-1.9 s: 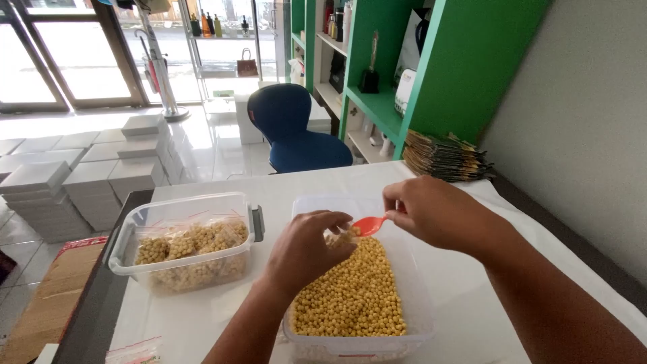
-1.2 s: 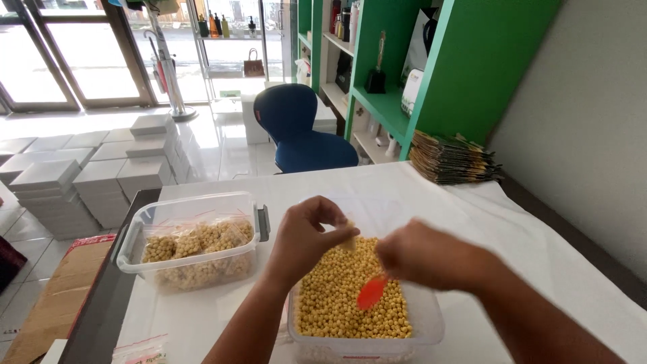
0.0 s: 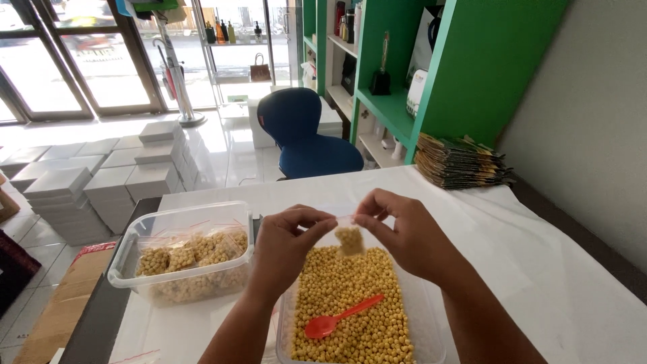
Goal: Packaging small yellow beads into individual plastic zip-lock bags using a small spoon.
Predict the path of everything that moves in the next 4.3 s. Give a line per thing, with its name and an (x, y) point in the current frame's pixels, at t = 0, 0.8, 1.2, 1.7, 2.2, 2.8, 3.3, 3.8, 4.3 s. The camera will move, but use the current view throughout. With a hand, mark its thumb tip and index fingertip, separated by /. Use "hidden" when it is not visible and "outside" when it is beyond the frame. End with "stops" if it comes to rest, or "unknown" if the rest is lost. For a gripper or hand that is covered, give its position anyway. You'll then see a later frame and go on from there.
small clear zip-lock bag: (349, 237) (346, 246) (344, 240) (219, 227) hidden hidden hidden hidden hidden
small clear zip-lock bag: hidden hidden hidden (222, 323) (226, 321) (214, 324) (322, 248) (339, 232) (345, 246)
left hand: (336, 223)/(335, 218) (339, 230)/(340, 231) (335, 223)/(333, 224) (222, 205)/(192, 174) (204, 343)/(215, 339) (206, 316)/(209, 309) (302, 245)/(309, 248) (307, 216)/(307, 195) (351, 239)/(347, 236)
right hand: (353, 218)/(357, 223) (348, 231)/(353, 236) (354, 226)/(361, 232) (331, 260)/(341, 253) (326, 294)/(338, 291) (328, 291)/(338, 286) (328, 263)/(323, 253) (349, 228)/(345, 233) (332, 243)/(350, 252)

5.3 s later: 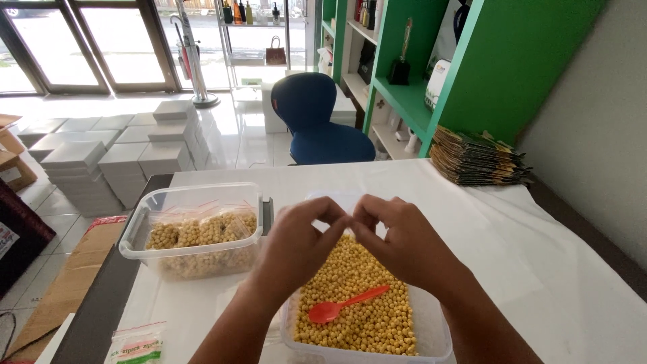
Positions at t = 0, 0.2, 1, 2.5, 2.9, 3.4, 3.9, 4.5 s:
small red plastic spoon: (345, 304) (345, 304) (345, 304) (349, 314) (355, 291) (367, 293) (401, 223) (399, 223)
left hand: (348, 218)/(349, 219) (347, 226)/(347, 231) (355, 231)/(348, 237) (356, 231)/(350, 211) (357, 230)/(347, 211) (361, 235)/(355, 214) (361, 247)/(361, 226) (360, 251)/(363, 228)
right hand: (347, 223)/(353, 232) (350, 224)/(358, 236) (356, 221)/(352, 226) (356, 310)/(360, 310) (362, 280)/(362, 287) (369, 284)/(372, 285) (416, 216)/(412, 219) (410, 216)/(411, 217)

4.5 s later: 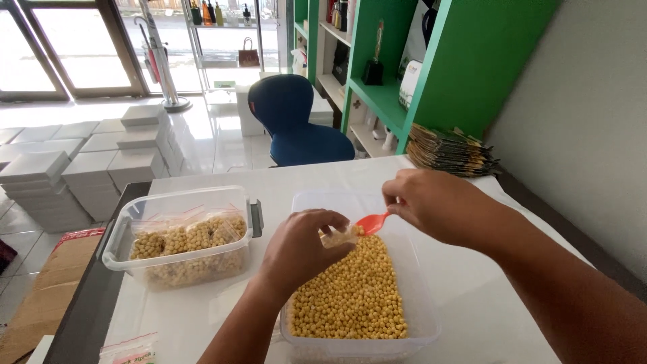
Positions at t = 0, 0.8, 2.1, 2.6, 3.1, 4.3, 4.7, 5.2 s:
small red plastic spoon: (383, 217) (345, 304) (380, 212) (358, 261) (341, 314) (388, 222) (389, 222) (383, 216)
small clear zip-lock bag: (339, 237) (331, 224) (339, 234) (329, 222) (328, 217) (340, 238) stops
left hand: (348, 247)/(349, 224) (343, 227)/(339, 211) (351, 241)/(350, 223) (345, 221)/(337, 208) (340, 209)/(336, 198) (353, 244)/(350, 225) (352, 248)/(350, 225) (354, 249)/(351, 226)
right hand: (394, 210)/(394, 211) (359, 291)/(359, 291) (389, 204)/(395, 207) (371, 249)/(376, 253) (352, 308)/(355, 309) (402, 216)/(402, 223) (403, 214)/(400, 217) (393, 210)/(393, 211)

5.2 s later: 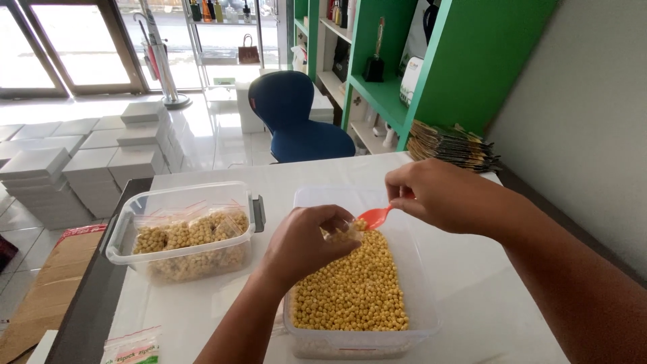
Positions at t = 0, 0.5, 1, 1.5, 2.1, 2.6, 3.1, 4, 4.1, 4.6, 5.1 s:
small red plastic spoon: (385, 211) (386, 208) (363, 292) (347, 311) stops
small clear zip-lock bag: (341, 233) (342, 233) (341, 239) (336, 233) (343, 221) (343, 227) (333, 220) hidden hidden hidden hidden
small clear zip-lock bag: hidden hidden hidden hidden hidden hidden hidden hidden (235, 294) (230, 292) (342, 215)
left hand: (357, 244)/(354, 221) (356, 242)/(353, 222) (354, 232)/(342, 227) (350, 228)/(335, 221) (338, 208)/(336, 206) (342, 212)/(339, 211) (331, 202)/(329, 202) (233, 251)/(236, 278) (235, 299)/(232, 302) (215, 289)/(216, 291) (326, 213)/(334, 208)
right hand: (396, 205)/(395, 207) (397, 204)/(400, 207) (365, 281)/(368, 284) (345, 221)/(349, 232) (350, 207)/(351, 211) (345, 211)/(346, 216) (342, 206)/(351, 215) (348, 277)/(359, 282) (347, 281)/(358, 285) (346, 285)/(355, 287) (356, 217)/(359, 224)

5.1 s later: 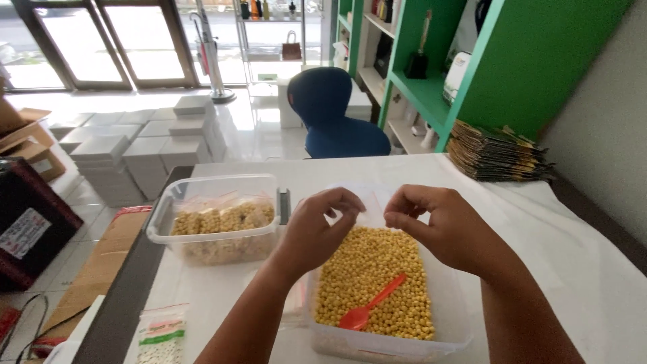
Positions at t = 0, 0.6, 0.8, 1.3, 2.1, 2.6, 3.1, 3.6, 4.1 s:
small clear zip-lock bag: (371, 212) (382, 226) (385, 239) (392, 224) (358, 245) (362, 226) (370, 230) (371, 228) (375, 233)
left hand: (355, 209)/(363, 204) (369, 221)/(378, 227) (373, 232)/(376, 242) (359, 238)/(334, 259) (363, 232)/(367, 217) (356, 216)/(357, 194) (374, 218)/(373, 222) (367, 218)/(368, 215) (377, 230)/(374, 235)
right hand: (386, 216)/(388, 222) (385, 220)/(380, 208) (382, 225)/(382, 229) (385, 213)/(386, 218) (369, 232)/(371, 217) (372, 224)/(373, 232) (362, 228)/(374, 238) (370, 219)/(376, 229) (373, 225)/(375, 223)

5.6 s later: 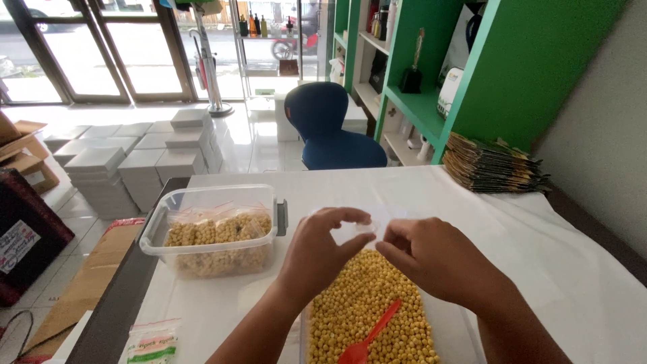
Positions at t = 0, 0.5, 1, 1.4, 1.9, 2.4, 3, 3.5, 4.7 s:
small red plastic spoon: (368, 340) (369, 338) (355, 285) (359, 338) (398, 281) (408, 223) (410, 224) (419, 213) (425, 242)
small clear zip-lock bag: (369, 229) (365, 222) (360, 225) (354, 230) (358, 235) stops
left hand: (374, 235)/(370, 218) (379, 234)/(367, 201) (376, 233)/(368, 208) (377, 236)/(371, 208) (373, 247)/(371, 218) (376, 254)/(374, 217) (377, 253)/(375, 221) (377, 248)/(372, 220) (373, 249)/(377, 204)
right hand: (375, 247)/(393, 262) (389, 325)/(390, 324) (386, 282)/(362, 275) (370, 330)/(375, 327) (415, 269)/(420, 275) (429, 215)/(430, 224) (432, 215)/(428, 219) (436, 207)/(446, 219) (440, 236)/(441, 247)

